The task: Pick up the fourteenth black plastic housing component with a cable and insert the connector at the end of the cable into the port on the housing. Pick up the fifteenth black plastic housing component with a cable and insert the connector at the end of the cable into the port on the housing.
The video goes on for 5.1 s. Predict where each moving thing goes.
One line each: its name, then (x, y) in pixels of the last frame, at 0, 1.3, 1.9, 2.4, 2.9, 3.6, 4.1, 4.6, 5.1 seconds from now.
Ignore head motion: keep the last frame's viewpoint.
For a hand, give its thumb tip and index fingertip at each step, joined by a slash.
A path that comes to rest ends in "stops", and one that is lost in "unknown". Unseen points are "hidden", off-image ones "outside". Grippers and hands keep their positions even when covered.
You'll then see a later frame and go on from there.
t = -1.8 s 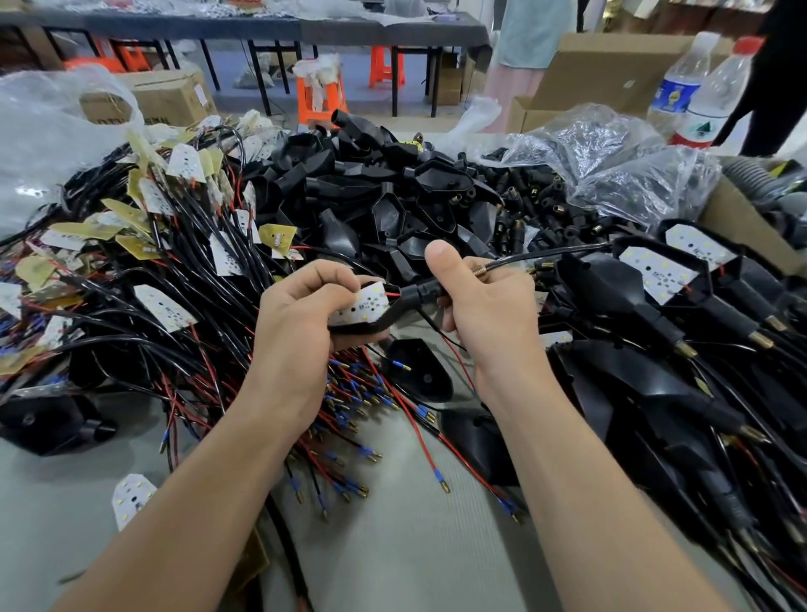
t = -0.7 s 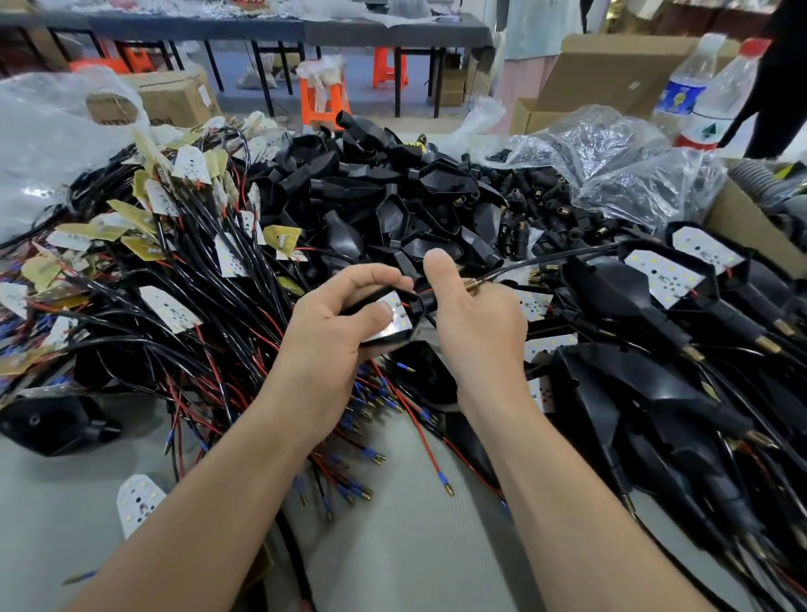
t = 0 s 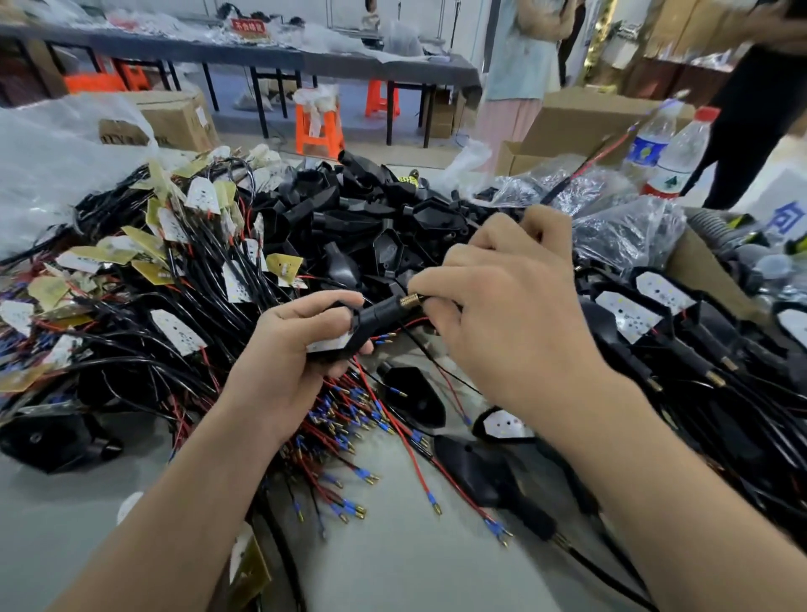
black housing with white LED board and cable: (348, 332) (608, 323) hidden hidden hidden hidden hidden hidden hidden
black plastic housing shell: (411, 396) (411, 396) (411, 396) (411, 396) (411, 396) (411, 396) (411, 396) (419, 387) (432, 375)
LED board with black cable and red leads: hidden hidden hidden (268, 276) (343, 231) (485, 247) (463, 239) (521, 264) (532, 275)
left hand: (349, 323)/(366, 306) (589, 293)/(603, 309) (305, 298)/(268, 226) (250, 297)/(208, 227) (290, 299)/(265, 266) (426, 323)/(459, 352) (413, 324)/(424, 349) (397, 400)/(418, 353) (423, 389)/(417, 349)
right hand: (435, 281)/(427, 303) (612, 333)/(595, 328) (335, 306)/(336, 272) (245, 283)/(281, 289) (343, 186)/(332, 215) (508, 195)/(484, 212) (438, 294)/(433, 299) (485, 303)/(479, 293) (494, 300)/(498, 286)

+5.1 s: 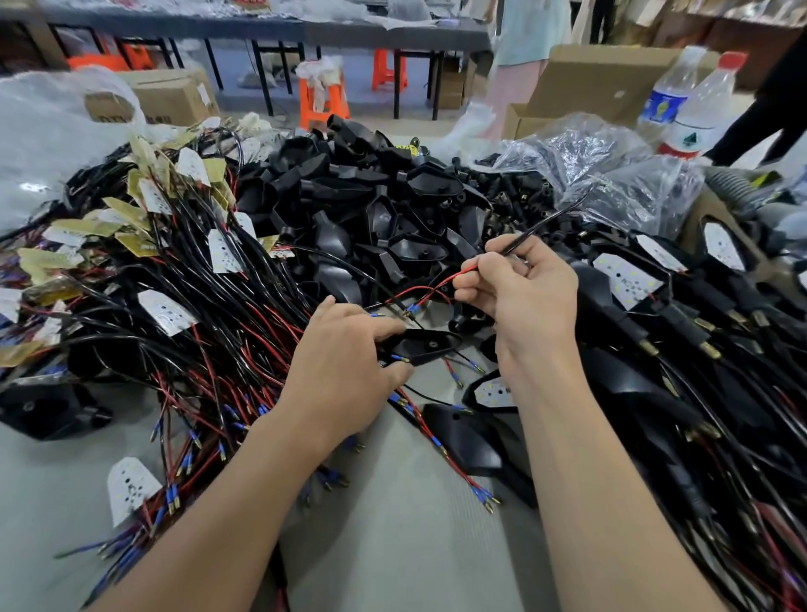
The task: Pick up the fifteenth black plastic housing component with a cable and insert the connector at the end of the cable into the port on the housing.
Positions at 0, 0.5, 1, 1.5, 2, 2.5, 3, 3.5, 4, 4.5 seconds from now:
black plastic housing shell: (420, 344) (390, 305) (398, 280) (404, 280) (400, 280) (402, 291) (399, 280) (408, 287) (407, 291) (415, 263)
LED board with black cable and red leads: (523, 237) (524, 236) (508, 246) (508, 250) (503, 252) (490, 256) (491, 256) (485, 263) (482, 262) (447, 240)
left hand: (412, 358)/(407, 318) (385, 316)/(386, 278) (375, 302)/(375, 268) (368, 312)/(369, 296) (372, 306)/(366, 283) (380, 309)/(378, 290) (368, 298)/(364, 289) (377, 309)/(384, 271) (371, 295)/(377, 269) (331, 298)/(340, 268)
right hand: (485, 265)/(487, 250) (483, 260)/(490, 245) (472, 261)/(478, 249) (458, 260)/(464, 257) (448, 261)/(452, 261) (439, 270)/(432, 262) (444, 260)/(432, 276) (413, 274)/(413, 292) (413, 267)/(421, 280) (433, 262)/(445, 244)

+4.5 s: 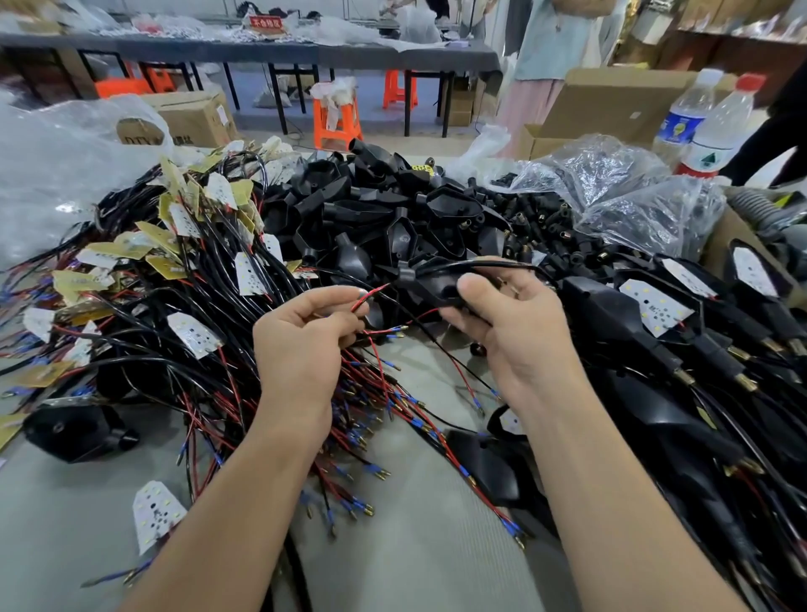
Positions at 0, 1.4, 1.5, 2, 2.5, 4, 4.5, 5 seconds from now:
black plastic housing shell: (441, 288) (432, 328) (430, 333) (443, 347) (401, 347) (384, 349) (428, 464) (458, 563)
LED board with black cable and red leads: (473, 264) (438, 386) (441, 393) (447, 416) (376, 446) (395, 321) (447, 389) (414, 425)
left hand: (355, 320)/(367, 293) (412, 334)/(423, 293) (414, 344)/(421, 294) (429, 355)/(431, 297) (382, 321)/(375, 288) (370, 344)/(379, 284) (402, 315)/(416, 352) (372, 320)/(385, 312)
right hand: (458, 285)/(469, 268) (417, 284)/(418, 289) (417, 291)/(412, 292) (439, 281)/(419, 283) (411, 324)/(412, 339) (451, 240)/(414, 227) (432, 325)/(404, 306) (414, 370)/(382, 368)

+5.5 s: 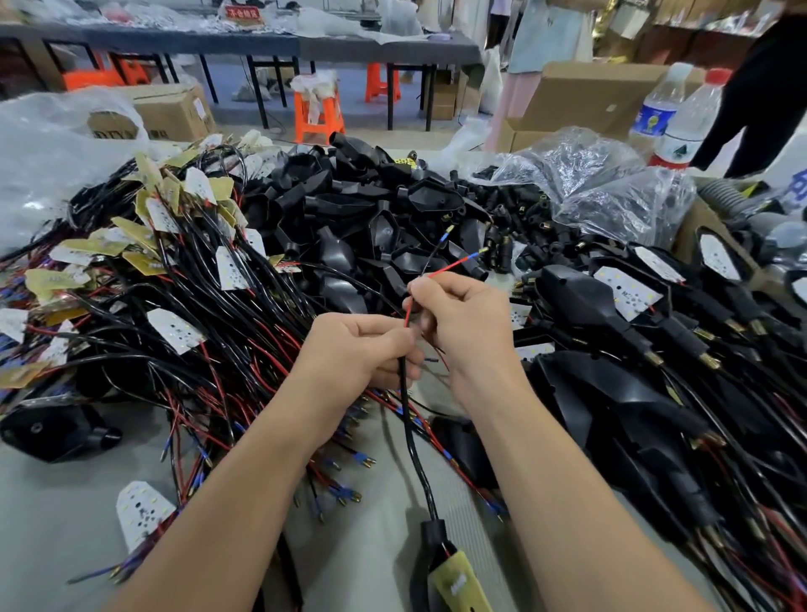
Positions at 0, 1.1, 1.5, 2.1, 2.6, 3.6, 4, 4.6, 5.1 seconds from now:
black plastic housing shell: (435, 574) (400, 561) (405, 570) (410, 571) (403, 579) (405, 584) (403, 586) (402, 575) (402, 574)
LED board with black cable and red leads: (409, 429) (389, 417) (385, 425) (369, 434) (353, 463) (349, 464) (361, 463) (378, 443) (383, 437)
black stem connector with brass threaded tip: hidden hidden hidden (436, 255) (439, 297) (426, 311) (410, 322) (406, 328) (418, 325)
left hand: (411, 337)/(425, 337) (384, 310)/(392, 311) (386, 311)/(390, 303) (366, 322)/(384, 304) (380, 323)/(394, 312) (388, 330)/(399, 318) (417, 338)/(413, 306) (415, 349)/(415, 355) (428, 344)/(411, 291)
right hand: (413, 290)/(406, 301) (508, 258)/(517, 262) (510, 256)/(511, 260) (444, 251)/(444, 236) (445, 291)/(467, 284) (432, 308)/(446, 291) (411, 314)/(423, 301) (411, 324)/(422, 303) (431, 292)/(407, 303)

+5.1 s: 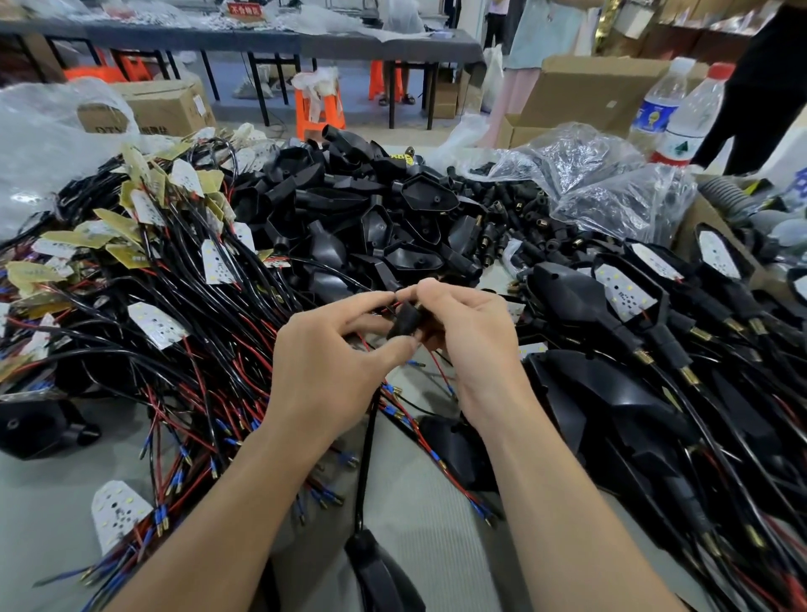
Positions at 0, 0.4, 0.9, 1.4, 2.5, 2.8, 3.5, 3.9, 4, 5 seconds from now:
black plastic housing shell: (383, 578) (387, 570) (390, 570) (394, 566) (394, 569) (393, 569) (395, 566) (395, 566) (392, 564) (400, 566)
LED board with black cable and red leads: (368, 435) (383, 425) (389, 419) (392, 417) (370, 420) (367, 420) (379, 417) (378, 415) (380, 413) (364, 409)
black stem connector with brass threaded tip: (406, 321) (406, 327) (372, 305) (355, 299) (349, 300) (346, 301) (353, 294) (351, 294) (349, 294) (339, 288)
left hand: (416, 341)/(399, 285) (408, 347)/(416, 314) (373, 324)/(383, 308) (365, 314)/(369, 302) (357, 311)/(360, 306) (356, 304)/(358, 305) (365, 303)/(360, 302) (364, 306)/(354, 305) (362, 304)/(353, 304) (351, 295)/(347, 297)
right hand: (420, 287)/(395, 298) (448, 253)/(406, 272) (394, 326)/(403, 318) (417, 321)/(392, 305) (420, 350)/(423, 368) (411, 353)/(410, 370) (391, 338)/(394, 354) (395, 327)/(390, 332) (403, 328)/(395, 334) (374, 328)/(364, 339)

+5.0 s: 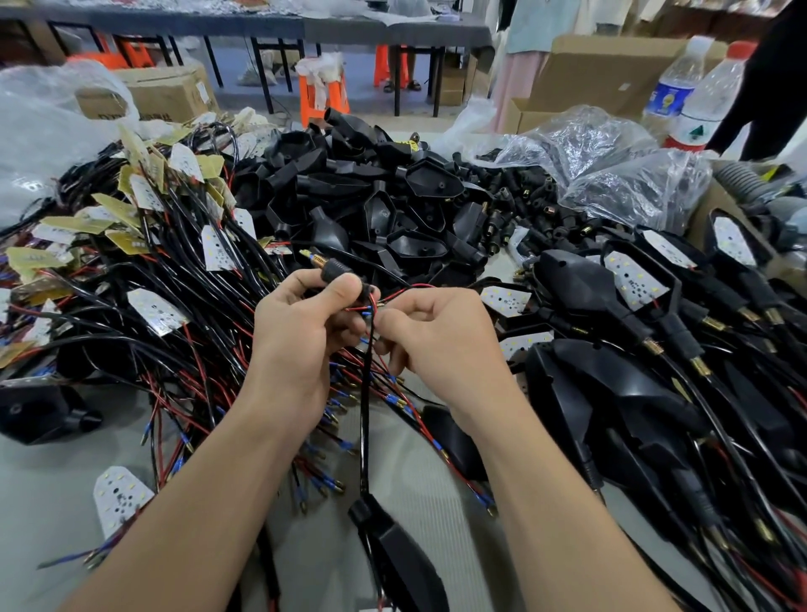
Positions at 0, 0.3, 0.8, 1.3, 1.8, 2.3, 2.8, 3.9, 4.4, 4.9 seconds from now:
black plastic housing shell: (401, 555) (406, 548) (399, 554) (458, 512) (410, 403) (363, 382) (378, 310) (379, 293) (337, 292) (326, 271)
LED board with black cable and red leads: (366, 397) (378, 393) (356, 409) (399, 379) (436, 244) (399, 222) (489, 231) (508, 271) (490, 269) (490, 187)
black stem connector with brass threaded tip: (340, 275) (345, 276) (393, 299) (386, 283) (411, 297) (388, 277) (444, 266) (462, 277) (428, 280) (397, 228)
left hand: (352, 282)/(348, 284) (360, 287)/(354, 289) (399, 323)/(407, 297) (403, 303)/(408, 290) (406, 315)/(433, 320) (389, 304)/(409, 304) (400, 328)/(403, 283) (364, 283)/(373, 285) (351, 296)/(330, 275) (323, 275)/(322, 247)
right hand: (376, 316)/(366, 327) (381, 309)/(374, 327) (390, 271)/(376, 276) (381, 206)/(381, 237) (480, 172)/(478, 164) (410, 259)/(405, 250) (442, 268)/(431, 266) (422, 286)/(433, 271) (395, 291)/(402, 280) (359, 257)/(371, 243)

